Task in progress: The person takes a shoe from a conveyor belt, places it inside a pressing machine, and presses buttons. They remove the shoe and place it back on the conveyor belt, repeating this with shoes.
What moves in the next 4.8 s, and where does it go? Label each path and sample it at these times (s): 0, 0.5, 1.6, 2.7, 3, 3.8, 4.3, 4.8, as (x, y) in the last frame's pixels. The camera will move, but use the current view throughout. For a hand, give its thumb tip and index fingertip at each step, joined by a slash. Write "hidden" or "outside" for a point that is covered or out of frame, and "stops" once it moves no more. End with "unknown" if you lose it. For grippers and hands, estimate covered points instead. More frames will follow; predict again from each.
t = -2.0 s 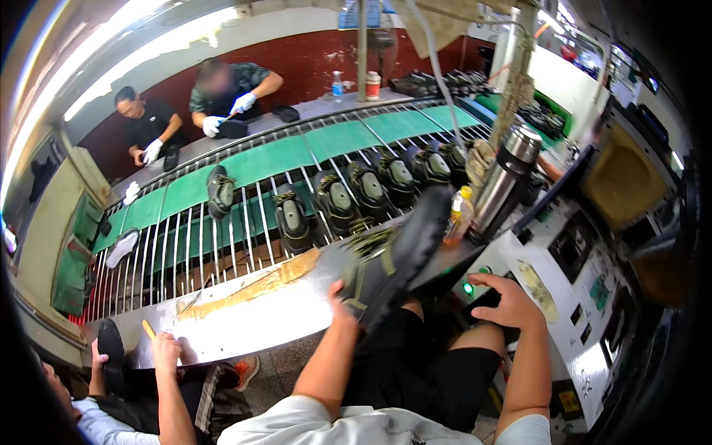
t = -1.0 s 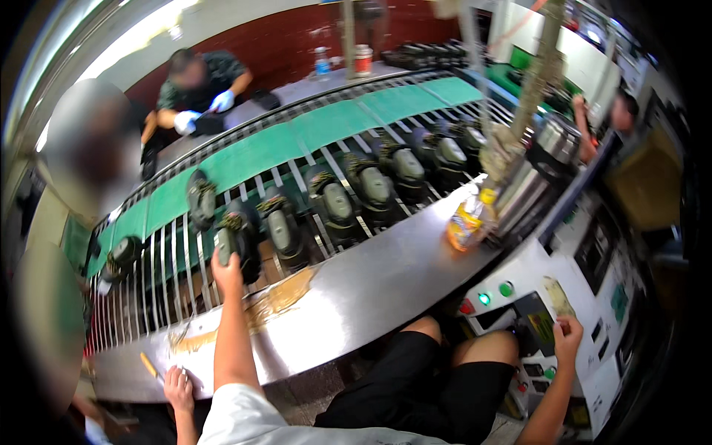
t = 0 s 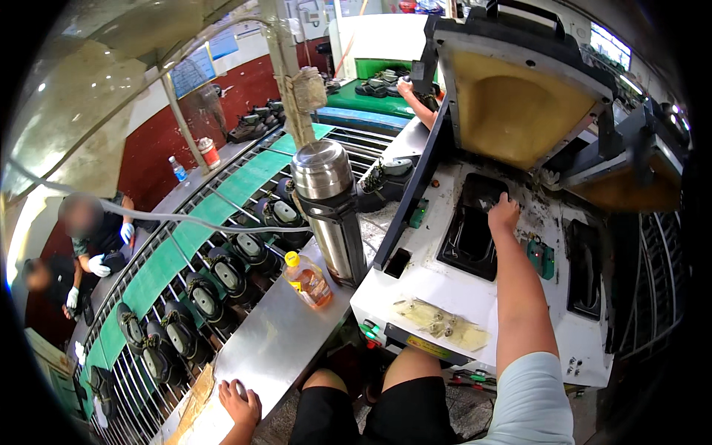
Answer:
black shoe with green last: (131, 328) (131, 328) (131, 328) (165, 293) (167, 291) (239, 358) (529, 374) (635, 255)
left hand: (249, 394)/(235, 383) (252, 388)/(239, 379) (259, 380)/(244, 371) (164, 287)/(163, 308) (167, 288)/(161, 301) (216, 390)/(244, 379) (431, 410)/(430, 415) (386, 386)/(392, 388)
right hand: (499, 203)/(504, 196) (482, 215)/(495, 205) (300, 361)/(295, 346) (297, 350)/(295, 331) (296, 351)/(294, 334) (279, 389)/(265, 370) (520, 402)/(521, 368) (611, 260)/(633, 236)

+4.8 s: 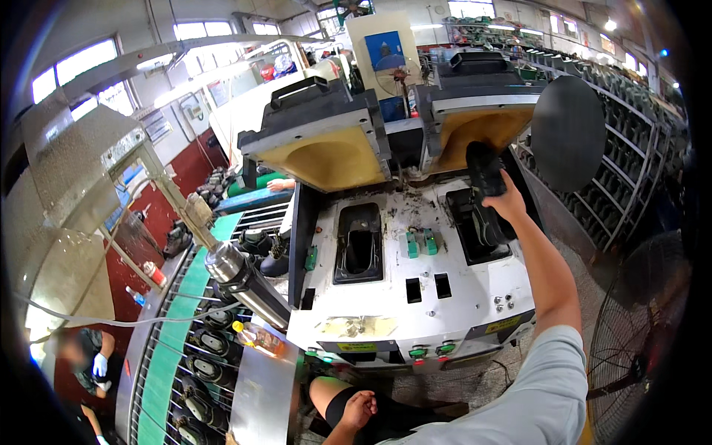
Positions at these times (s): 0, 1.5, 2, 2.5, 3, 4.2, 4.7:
black shoe with green last: hidden hidden hidden outside outside (351, 266) (364, 233)
left hand: (367, 394)/(372, 394) (284, 428)/(285, 428) outside outside outside (274, 437)/(276, 438) outside
right hand: (489, 204)/(504, 170) (470, 362)/(472, 363) (344, 365)/(340, 364) (272, 443)/(271, 443) outside (369, 264)/(382, 236) (362, 221)/(382, 197)

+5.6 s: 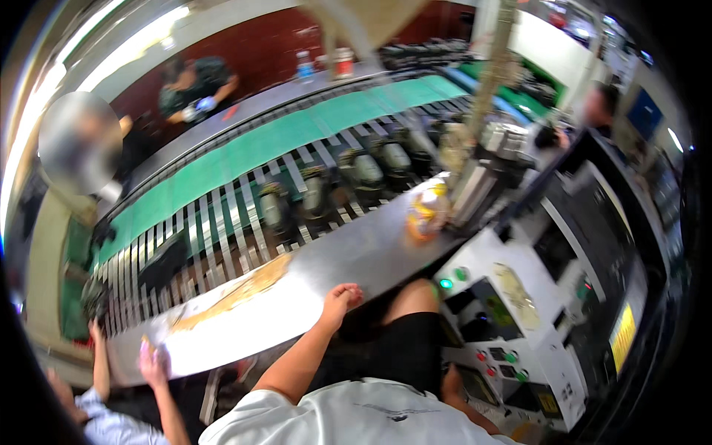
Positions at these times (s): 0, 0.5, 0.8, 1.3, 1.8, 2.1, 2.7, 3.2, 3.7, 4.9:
black shoe with green last: hidden hidden hidden hidden hidden hidden hidden hidden (612, 324) (520, 275)
black shoe with green last: (165, 261) (165, 261) (167, 258) (195, 277) (294, 289) (291, 299) (305, 298) stops
left hand: (350, 292)/(355, 288) (181, 264)/(183, 277) (179, 243)/(179, 272) (186, 290)/(202, 273) (303, 298)/(313, 284) (316, 305)/(322, 304) (343, 335)/(340, 349) (336, 319)/(337, 328) (309, 262)/(308, 263) (382, 311)/(404, 272)

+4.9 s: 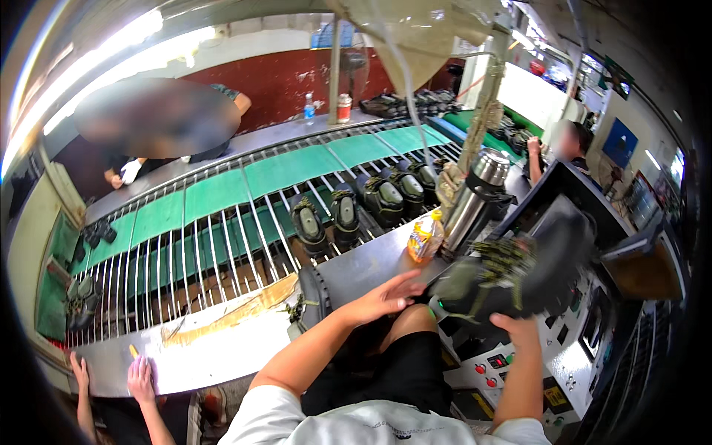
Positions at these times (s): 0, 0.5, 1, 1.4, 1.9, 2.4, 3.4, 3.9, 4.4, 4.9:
black shoe with green last: (514, 270) (265, 217) (273, 232) (298, 225) stops
black shoe with green last: hidden hidden hidden (544, 251) (544, 251) (544, 251) (544, 251) (548, 249) (569, 245) (497, 260)
black shoe with green last: (310, 300) (310, 300) (311, 318) (350, 341) (578, 347) (603, 319) (595, 322) hidden hidden hidden
left hand: (403, 305)/(416, 278) (255, 229)/(254, 228) (274, 242)/(262, 244) (273, 308)/(275, 312) (367, 294)/(365, 297) (365, 298)/(362, 299) (456, 361)/(458, 359) (246, 339)/(247, 344) (257, 340)/(256, 345) (378, 317)/(386, 299)
right hand: (493, 320)/(498, 296) (345, 330)/(354, 308) (321, 351)/(332, 317) (370, 343)/(356, 338) (566, 388)/(578, 368) (602, 322)/(614, 312) (496, 422)/(496, 421) (552, 242)/(578, 242) (550, 258)/(577, 264) (496, 287)/(492, 273)

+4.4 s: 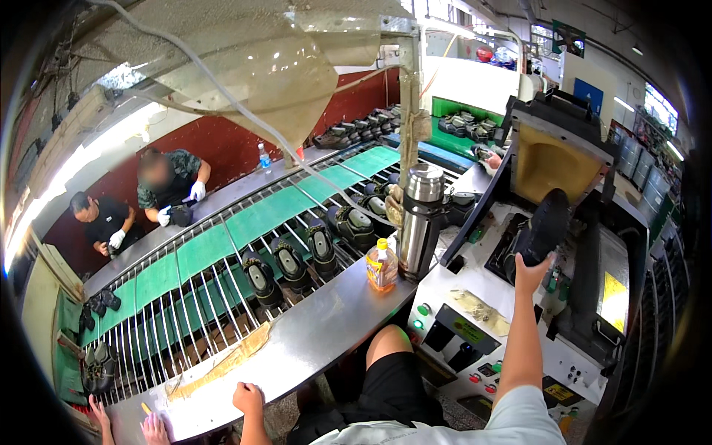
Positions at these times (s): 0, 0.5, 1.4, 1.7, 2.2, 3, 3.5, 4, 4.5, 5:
black shoe with green last: (538, 234) (453, 275) (237, 304) (233, 303) (240, 294) stops
black shoe with green last: hidden hidden hidden (169, 262) (169, 262) (195, 257) (190, 261) (235, 376) (461, 307) (525, 229)
left hand: (247, 386)/(247, 391) (329, 355)/(339, 336) (238, 304)/(227, 304) (241, 323)/(232, 319) (244, 359)/(235, 352) (215, 278)/(221, 279) (196, 286)/(197, 284) (215, 418)/(218, 398) (381, 362)/(385, 349) (321, 360)/(322, 361)
right hand: (519, 254)/(552, 252) (449, 306)/(447, 290) (442, 396)/(447, 389) (448, 407)/(451, 402) (395, 358)/(399, 347) (380, 363)/(382, 357) (381, 362)/(383, 358) (336, 381)/(329, 355) (471, 341)/(477, 303) (524, 231)/(546, 220)

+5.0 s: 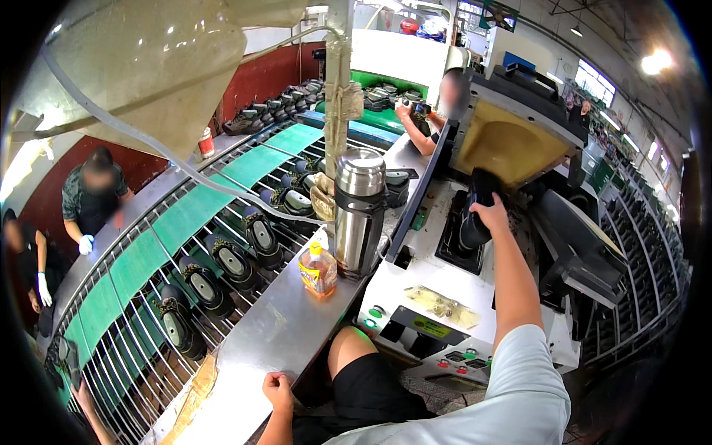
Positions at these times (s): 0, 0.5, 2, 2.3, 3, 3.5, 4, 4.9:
black shoe with green last: hidden (564, 270) (404, 352) (223, 413) (168, 336) stops
left hand: (283, 376)/(284, 377) (340, 355)/(332, 340) (338, 398)/(355, 353) (226, 420)/(219, 398) (171, 331)/(163, 332) (223, 403)/(225, 402) (253, 404)/(252, 407) (221, 393)/(222, 392)
right hand: (477, 211)/(498, 197) (494, 258)/(504, 247) (469, 369)/(458, 340) (414, 364)/(404, 346) (408, 386)/(407, 382) (375, 378)/(374, 374) (340, 357)/(338, 353) (408, 351)/(405, 349)

